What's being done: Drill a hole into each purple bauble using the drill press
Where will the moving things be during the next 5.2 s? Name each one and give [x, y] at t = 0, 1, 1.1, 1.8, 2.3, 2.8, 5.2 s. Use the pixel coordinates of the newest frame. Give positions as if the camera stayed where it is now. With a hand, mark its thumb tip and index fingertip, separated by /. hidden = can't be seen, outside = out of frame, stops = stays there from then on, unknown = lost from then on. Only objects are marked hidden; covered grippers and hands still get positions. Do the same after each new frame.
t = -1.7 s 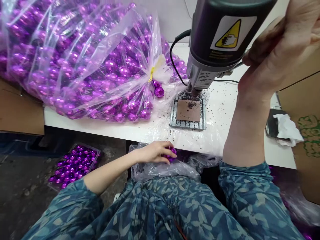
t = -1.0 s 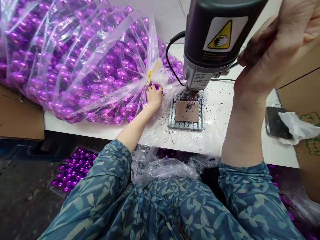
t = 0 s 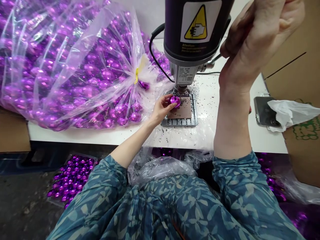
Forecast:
shiny purple bauble: [175, 102] [180, 104] [179, 104] [180, 104] [180, 104] [166, 154] hidden
drill press feed lever: [223, 54] [219, 63] [217, 67] [216, 74] [222, 56] [223, 54] [218, 55]
left hand: [177, 103]/[173, 95] [183, 109]/[177, 100] [183, 109]/[177, 100] [183, 109]/[178, 100] [183, 109]/[177, 101] [162, 120]/[165, 120] [193, 169]/[192, 168]
right hand: outside/[256, 1] [262, 13]/[234, 51] [260, 31]/[228, 64] [227, 77]/[221, 95] outside/[250, 29] outside/[256, 14] outside/[228, 14]

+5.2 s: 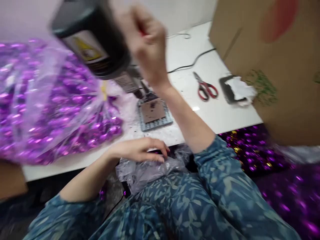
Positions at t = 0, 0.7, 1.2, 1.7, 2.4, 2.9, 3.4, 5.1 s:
shiny purple bauble: hidden hidden [130, 90] [125, 102] [146, 104] [150, 106] [150, 106] [150, 148]
drill press feed lever: [140, 57] [142, 56] [126, 56] [131, 57] [132, 60] [133, 60] [132, 61] hidden
left hand: [163, 163]/[166, 162] [124, 93]/[125, 82] [133, 90]/[134, 88] [117, 96]/[121, 96] [148, 106]/[142, 102] [154, 112]/[147, 102] [155, 110]/[148, 103] [155, 155]/[154, 145]
right hand: [108, 9]/[117, 25] outside/[148, 32] outside/[141, 32] outside/[144, 29] [111, 4]/[125, 18] [114, 7]/[118, 6] [111, 9]/[125, 24] unknown

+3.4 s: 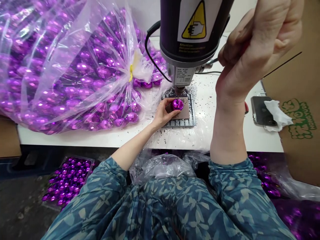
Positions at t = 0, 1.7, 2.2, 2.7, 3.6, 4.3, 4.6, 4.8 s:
shiny purple bauble: [178, 105] [169, 148] hidden hidden hidden hidden hidden hidden
shiny purple bauble: [147, 83] [147, 83] [147, 83] [149, 80] [168, 100] [176, 104] stops
drill press feed lever: [221, 59] hidden hidden [222, 56] [221, 58] [220, 60] [220, 61] [217, 67]
left hand: [182, 110]/[175, 101] [175, 158]/[173, 146] [161, 136]/[166, 137] [154, 83]/[155, 79] [168, 102]/[165, 94] [179, 111]/[175, 98] stops

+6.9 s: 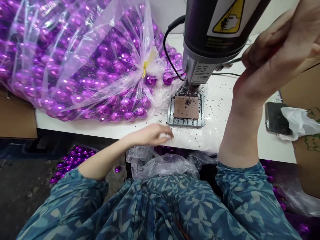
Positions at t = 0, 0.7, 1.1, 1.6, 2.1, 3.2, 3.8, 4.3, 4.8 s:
shiny purple bauble: [167, 79] [169, 81] [170, 98] [180, 99] [187, 101] [188, 103] [189, 104] [186, 105] [166, 149]
drill press feed lever: [243, 59] [245, 58] [245, 59] [245, 60] [244, 62] [239, 69] [234, 74] [244, 57] [246, 55]
left hand: [169, 137]/[174, 138] [174, 77]/[170, 72] [165, 86]/[171, 91] [178, 96]/[176, 92] [187, 102]/[181, 96] [188, 111]/[185, 99] [188, 111]/[186, 99] [188, 110]/[184, 100] [171, 156]/[173, 151]

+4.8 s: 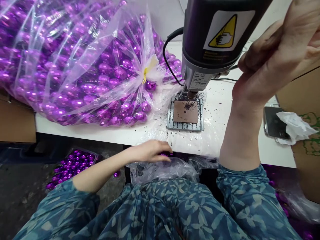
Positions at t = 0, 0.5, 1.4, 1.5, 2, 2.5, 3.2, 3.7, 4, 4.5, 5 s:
shiny purple bauble: [151, 85] [151, 82] [170, 97] [171, 97] [181, 103] [186, 107] [187, 109] [188, 109] [188, 109] [178, 141] hidden
drill press feed lever: [241, 65] [240, 65] [240, 68] [240, 68] [240, 70] [241, 71] [234, 77] [231, 82] [229, 85] [240, 66] [240, 66]
left hand: [171, 161]/[173, 155] [154, 86]/[158, 84] [164, 91]/[169, 89] [167, 93]/[170, 89] [179, 102]/[179, 97] [186, 114]/[184, 100] [188, 115]/[185, 104] [188, 115]/[185, 104] [188, 115]/[185, 104] [178, 147]/[180, 138] [159, 120]/[167, 123]
right hand: outside/[281, 37] outside/[275, 49] outside/[270, 49] outside/[273, 49] outside/[271, 47] [303, 15]/[266, 44] [276, 61]/[246, 88] [252, 83]/[236, 101] [248, 88]/[237, 105] [281, 7]/[266, 34] unknown

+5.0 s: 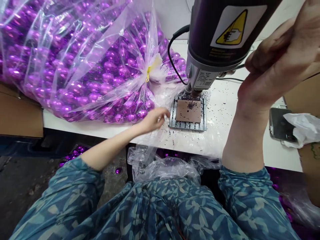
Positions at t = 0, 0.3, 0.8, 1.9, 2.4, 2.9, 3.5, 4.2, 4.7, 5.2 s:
shiny purple bauble: hidden hidden [159, 77] [182, 104] [187, 106] [190, 108] [190, 108] [191, 107] [173, 156] hidden
drill press feed lever: [248, 65] [248, 65] [249, 64] [250, 68] [250, 68] [250, 69] [240, 78] [237, 82] [247, 66] [248, 65]
left hand: [162, 119]/[170, 122] [160, 86]/[164, 82] [160, 85]/[163, 75] [184, 109]/[181, 99] [189, 114]/[186, 101] [193, 113]/[188, 102] [194, 114]/[187, 103] [194, 114]/[187, 104] [179, 163]/[177, 155] [162, 96]/[167, 97]

